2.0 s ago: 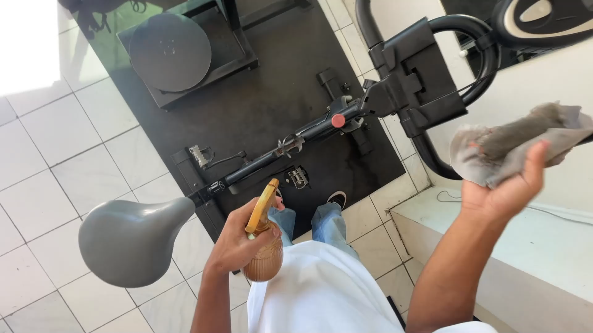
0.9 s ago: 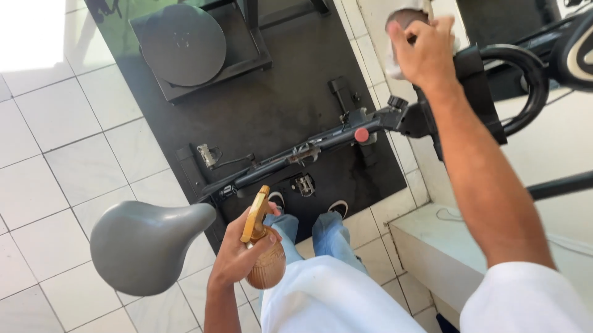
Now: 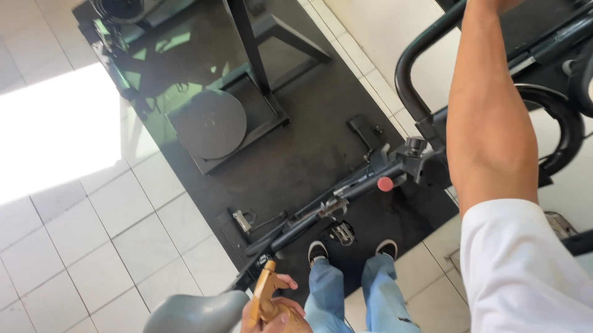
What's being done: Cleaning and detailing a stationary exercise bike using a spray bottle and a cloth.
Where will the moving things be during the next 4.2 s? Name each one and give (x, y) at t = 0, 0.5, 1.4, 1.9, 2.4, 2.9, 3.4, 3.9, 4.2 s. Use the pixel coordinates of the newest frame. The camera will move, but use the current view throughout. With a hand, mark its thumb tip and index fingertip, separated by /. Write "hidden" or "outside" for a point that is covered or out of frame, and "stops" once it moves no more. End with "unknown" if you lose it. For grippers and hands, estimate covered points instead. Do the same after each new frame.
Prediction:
amber spray bottle with gold trigger: (275, 313) (262, 323) outside outside outside (377, 304) (346, 262) (352, 265) (346, 271)
grey cleaning cloth: hidden hidden (477, 96) (480, 171) (419, 193) (410, 215) (353, 207) (364, 196) (368, 200)
left hand: (285, 304)/(283, 274) (274, 311)/(276, 286) outside/(315, 307) outside/(353, 321) outside/(376, 316) (390, 305)/(389, 276) (350, 264)/(357, 262) (360, 265)/(365, 252) (352, 269)/(355, 256)
right hand: outside (374, 20)/(404, 4) (471, 117)/(454, 114) (470, 176)/(453, 166) (421, 209)/(414, 199) (416, 214)/(419, 206) (365, 202)/(360, 201) (366, 200)/(366, 194) (369, 199)/(371, 198)

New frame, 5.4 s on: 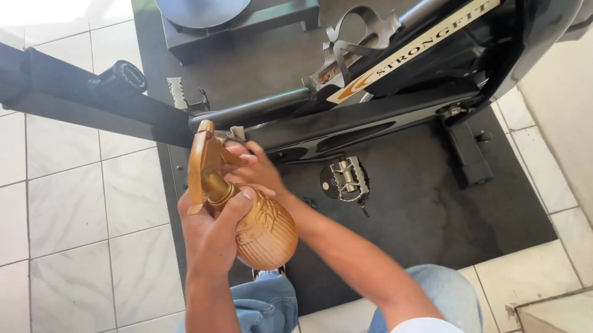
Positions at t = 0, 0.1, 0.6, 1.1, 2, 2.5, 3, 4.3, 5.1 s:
amber spray bottle with gold trigger: (243, 208) (235, 218) (247, 214) (291, 216) (315, 216) (298, 230) (282, 225) outside (235, 281)
grey cleaning cloth: (235, 137) (274, 137) (295, 131) (415, 99) (341, 122) (361, 108) (308, 123) (345, 121) (253, 171)
left hand: (247, 190)/(226, 142) (241, 198)/(224, 156) (254, 195)/(245, 156) (304, 201)/(301, 160) (330, 209)/(329, 161) (313, 218)/(309, 168) (293, 215)/(287, 169) (272, 331)/(288, 308) (247, 266)/(247, 239)
right hand: (229, 169)/(221, 161) (274, 153)/(262, 142) (296, 142)/(298, 126) (410, 115)/(403, 99) (337, 133)/(336, 119) (368, 110)/(368, 100) (299, 141)/(296, 131) (340, 121)/(337, 115) (266, 154)/(255, 149)

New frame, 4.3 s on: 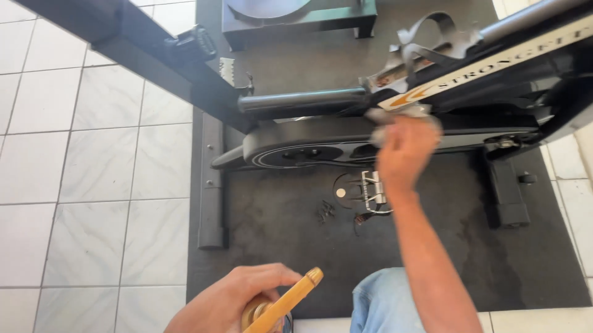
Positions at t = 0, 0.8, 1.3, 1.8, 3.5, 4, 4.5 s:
amber spray bottle with gold trigger: (273, 313) (259, 256) (250, 273) (221, 271) (206, 284) (232, 242) (231, 244)
grey cleaning cloth: (398, 122) (297, 154) (305, 89) (277, 77) hidden outside (120, 56)
left hand: (293, 312)/(309, 294) (274, 245)/(278, 218) (263, 263)/(267, 235) (234, 260)/(241, 239) (214, 279)/(225, 262) (237, 255)/(243, 242) (241, 251)/(240, 249)
right hand: (394, 121)/(390, 115) (314, 139)/(303, 131) (301, 101)/(299, 87) (265, 89)/(259, 84) unknown

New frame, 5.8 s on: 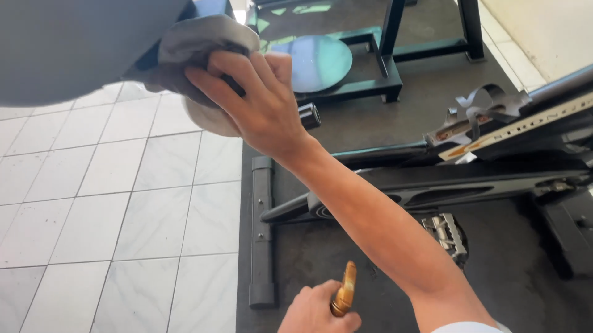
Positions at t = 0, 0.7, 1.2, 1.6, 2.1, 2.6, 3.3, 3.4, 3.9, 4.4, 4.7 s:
amber spray bottle with gold trigger: (343, 301) (319, 284) (327, 290) (324, 285) (316, 298) (304, 301) (294, 318) (296, 311) (307, 314) (308, 321) (304, 319)
grey cleaning cloth: (204, 65) (238, 85) (238, 80) (247, 81) (259, 54) (282, 105) (292, 159) (289, 157) (366, 157) (378, 153) (331, 163)
left hand: (351, 315)/(333, 314) (328, 301)/(312, 304) (337, 302)/(322, 304) (336, 298)/(323, 294) (335, 305)/(323, 308) (321, 314)/(310, 319) (305, 320)/(300, 318) (306, 317)/(301, 317) (320, 312)/(313, 313) (320, 316)/(315, 314) (314, 319)/(313, 306)
right hand: (198, 93)/(205, 81) (239, 114)/(248, 75) (221, 93)/(242, 56) (234, 110)/(248, 64) (247, 11)/(230, 54) (270, 93)/(280, 106) (302, 167)/(299, 145) (300, 165)/(289, 157) (371, 160)/(360, 145) (385, 166)/(383, 140) (352, 165)/(332, 150)

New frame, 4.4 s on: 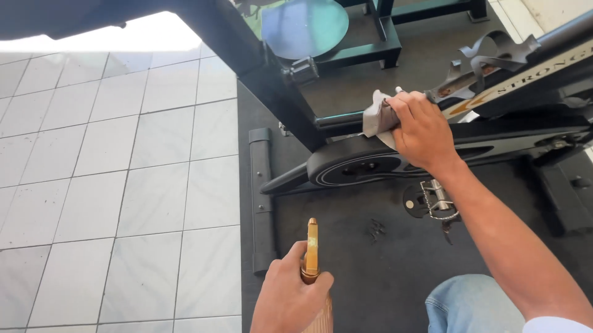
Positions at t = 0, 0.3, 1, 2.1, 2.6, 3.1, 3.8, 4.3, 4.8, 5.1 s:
amber spray bottle with gold trigger: (312, 277) (309, 276) hidden (344, 301) (339, 310) (356, 305) (341, 294) (363, 287) (253, 307) (241, 302)
grey cleaning cloth: (383, 116) (334, 125) outside (358, 234) (378, 172) (310, 177) (337, 179) (317, 176) (271, 241) (265, 247)
right hand: (389, 130)/(388, 101) (355, 127)/(336, 112) (570, 45)/outside (380, 220)/(367, 215) (369, 180)/(373, 174) (319, 185)/(304, 179) (346, 187)/(344, 190) (308, 195)/(306, 188) (267, 227)/(274, 239) (265, 233)/(265, 242)

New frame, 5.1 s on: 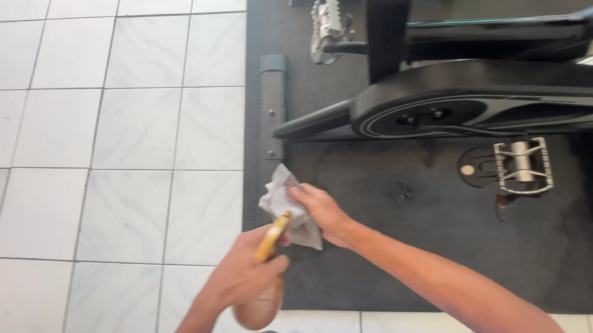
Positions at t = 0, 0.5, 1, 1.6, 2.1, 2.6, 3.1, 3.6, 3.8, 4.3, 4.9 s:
amber spray bottle with gold trigger: (262, 276) (269, 218) (278, 225) (259, 241) (240, 255) (221, 266) (209, 272) (209, 268) (211, 267) (212, 260) (223, 262)
grey cleaning cloth: (289, 205) (294, 170) (292, 163) (263, 170) (257, 194) (259, 203) (263, 239) (260, 158) (249, 146) (277, 158) (279, 164)
left hand: (277, 258)/(289, 245) (284, 203)/(282, 204) (289, 212)/(286, 207) (265, 245)/(275, 232) (245, 257)/(259, 244) (230, 258)/(237, 242) (218, 260)/(225, 245) (217, 251)/(222, 236) (218, 250)/(225, 237) (218, 248)/(225, 236) (227, 245)/(237, 232)
right hand: (291, 189)/(289, 200) (313, 150)/(287, 162) (302, 150)/(288, 149) (261, 183)/(252, 169) (272, 199)/(253, 189) (271, 208)/(255, 206) (273, 238)/(264, 241) (269, 162)/(256, 159) (264, 143)/(250, 140) (285, 164)/(277, 157) (283, 169)/(273, 155)

